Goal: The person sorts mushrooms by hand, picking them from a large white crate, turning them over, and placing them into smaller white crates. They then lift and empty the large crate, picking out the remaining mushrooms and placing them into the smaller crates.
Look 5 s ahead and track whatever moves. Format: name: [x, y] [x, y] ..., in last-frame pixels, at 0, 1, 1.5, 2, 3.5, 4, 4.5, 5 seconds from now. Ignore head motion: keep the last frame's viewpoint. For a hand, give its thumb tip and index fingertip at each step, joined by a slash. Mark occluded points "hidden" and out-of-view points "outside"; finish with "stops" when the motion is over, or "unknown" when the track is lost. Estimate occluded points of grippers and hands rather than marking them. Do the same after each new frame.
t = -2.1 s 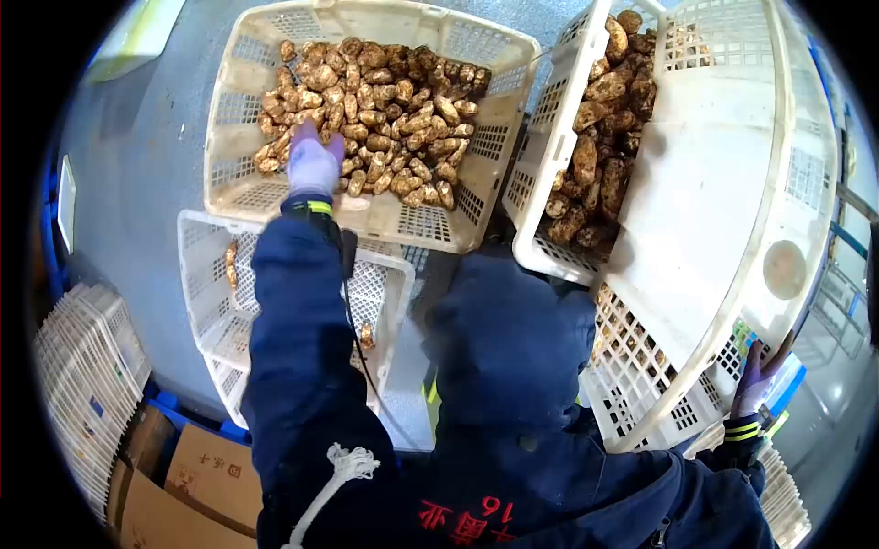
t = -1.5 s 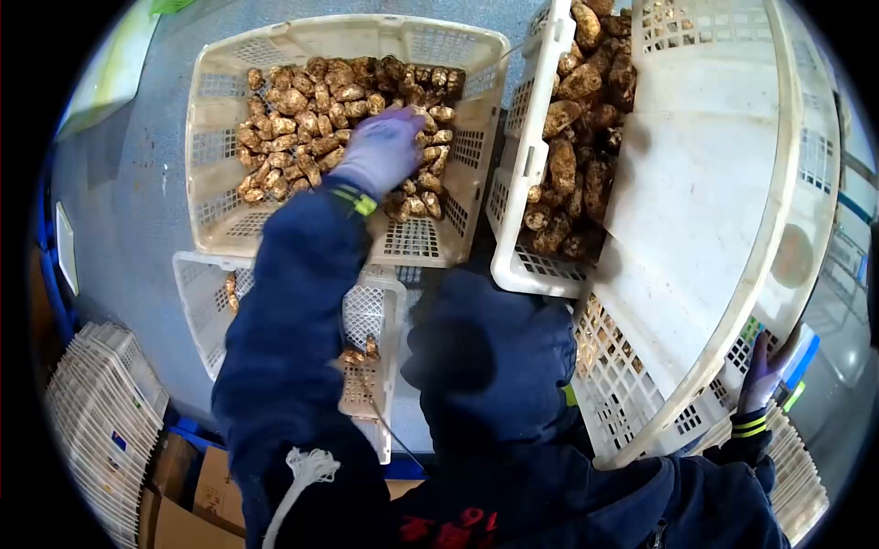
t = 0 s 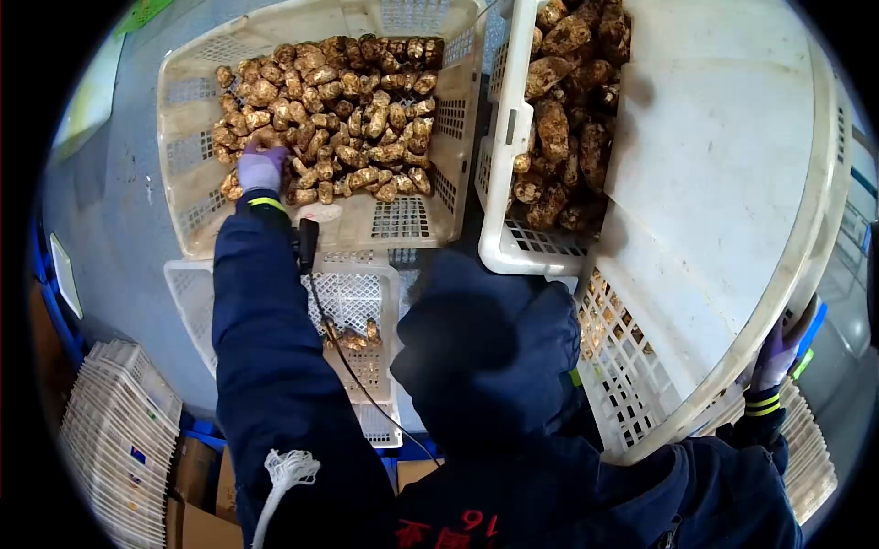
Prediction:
large white plastic crate of mushrooms: [755, 206] [756, 189] [759, 180] [758, 183] [759, 182] [750, 175] [745, 203] [771, 220]
handful of brown mushrooms: hidden hidden hidden hidden hidden [351, 67] [218, 281] hidden
left hand: [282, 147]/[267, 141] [244, 121]/[244, 100] [321, 95]/[312, 84] [254, 114]/[246, 98] [371, 54]/[374, 42] [340, 62]/[338, 26] [133, 334]/[157, 98] unknown

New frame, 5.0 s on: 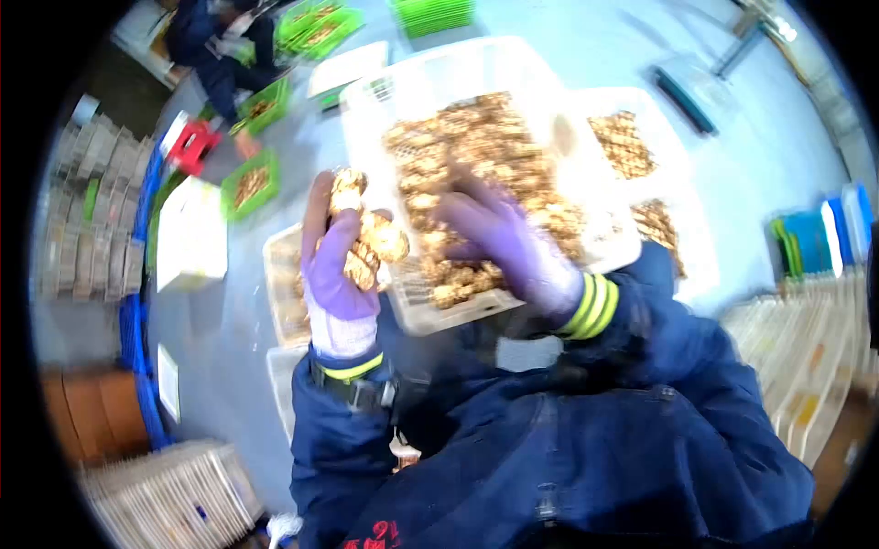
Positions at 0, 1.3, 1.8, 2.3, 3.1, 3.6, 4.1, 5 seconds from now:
large white plastic crate of mushrooms: [483, 185] [483, 185] [483, 185] [483, 185] [480, 168] [479, 168] [499, 182] [544, 190]
handful of brown mushrooms: [364, 233] [594, 179] [573, 207] [546, 245] hidden hidden hidden hidden
left hand: [344, 219]/[330, 177] [594, 194]/[587, 126] [539, 231]/[535, 203] [548, 260]/[551, 238] [528, 235]/[518, 216] [529, 236]/[521, 217] [253, 315]/[248, 309] [334, 278]/[327, 266]
right hand: [462, 223]/[453, 174] [627, 185]/[599, 160] [599, 226]/[590, 197] [560, 262]/[554, 233] [633, 147]/[633, 147] [609, 177]/[620, 151] [605, 199]/[613, 174] [618, 205]/[635, 182]

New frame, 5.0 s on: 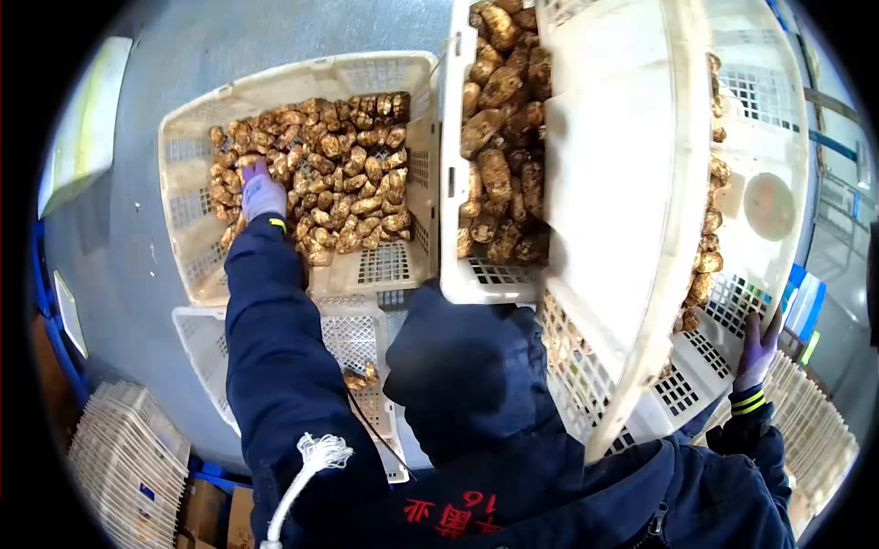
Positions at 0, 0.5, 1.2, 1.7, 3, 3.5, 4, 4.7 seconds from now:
large white plastic crate of mushrooms: [680, 206] [691, 201] [692, 208] [689, 209] [685, 196] [692, 165] [697, 169] [699, 168]
handful of brown mushrooms: hidden hidden hidden hidden hidden [352, 153] [226, 192] [222, 190]
left hand: [270, 183]/[259, 162] [307, 192]/[304, 162] [344, 205]/[324, 193] [246, 179]/[239, 180] [369, 157]/[359, 151] [357, 160]/[351, 146] [203, 191]/[217, 171] [214, 184]/[214, 167]

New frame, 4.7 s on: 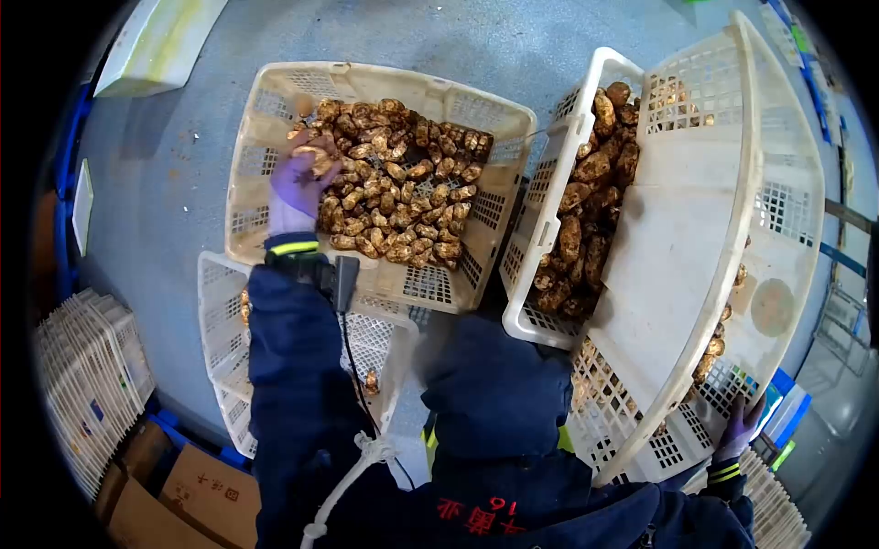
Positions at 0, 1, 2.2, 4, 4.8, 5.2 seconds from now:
large white plastic crate of mushrooms: [721, 268] [722, 262] [722, 266] [708, 306] [693, 309] [684, 308]
handful of brown mushrooms: [315, 158] hidden hidden [339, 215] hidden hidden
left hand: [312, 149]/[313, 134] [335, 216]/[324, 211] [325, 157]/[327, 156] [351, 189]/[351, 187] [418, 215]/[406, 201] [417, 228]/[414, 216]

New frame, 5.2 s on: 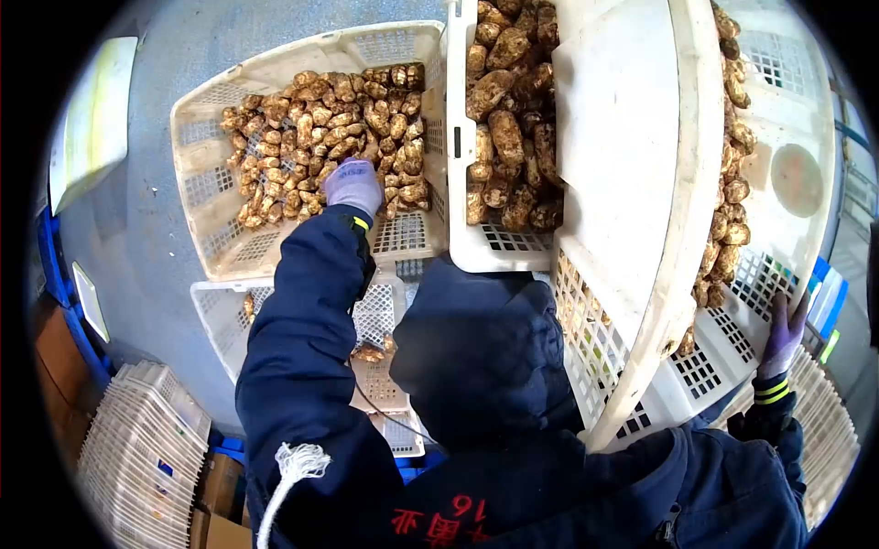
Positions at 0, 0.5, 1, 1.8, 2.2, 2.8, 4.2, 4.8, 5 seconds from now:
large white plastic crate of mushrooms: [694, 192] [702, 191] [699, 192] [694, 187] [689, 182] [727, 196] [734, 224] [674, 171] [678, 177]
handful of brown mushrooms: hidden hidden hidden hidden [398, 189] outside hidden hidden hidden
left hand: [369, 183]/[364, 172] [400, 175]/[397, 152] [422, 214]/[418, 198] [424, 216]/[423, 200] [411, 194]/[418, 184] unknown
right hand: [783, 299]/[796, 282] [782, 298]/[797, 281] [782, 298]/[797, 282] [782, 297]/[795, 280] [782, 295]/[795, 277] [799, 317]/[820, 291] [789, 332]/[804, 300] [784, 303]/[791, 282] [784, 303]/[794, 282]

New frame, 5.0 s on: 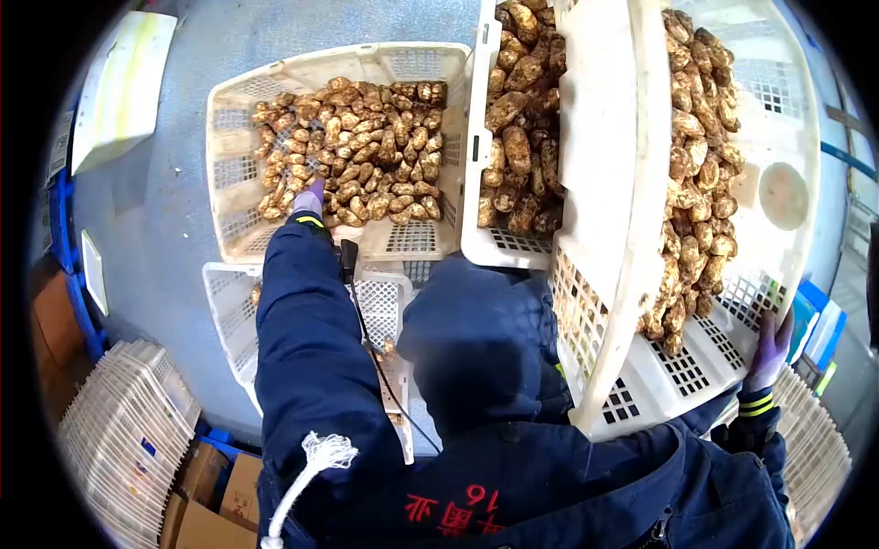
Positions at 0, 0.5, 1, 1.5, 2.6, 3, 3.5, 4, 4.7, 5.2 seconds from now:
large white plastic crate of mushrooms: [673, 199] [697, 204] [697, 202] [708, 190] [706, 193] [715, 177] [716, 173] [726, 204] [710, 199] [702, 204]
small handful of brown mushrooms: hidden hidden hidden [408, 174] [328, 144] [290, 161] [250, 183] [310, 130] [334, 166] [355, 197]
left hand: [327, 168]/[321, 184] [342, 154]/[326, 138] [392, 195]/[384, 189] [410, 188]/[408, 166] [318, 121]/[338, 118] [414, 131]/[390, 125] [223, 177]/[233, 161] [322, 129]/[299, 134] [419, 170]/[410, 156] [354, 211]/[356, 193]

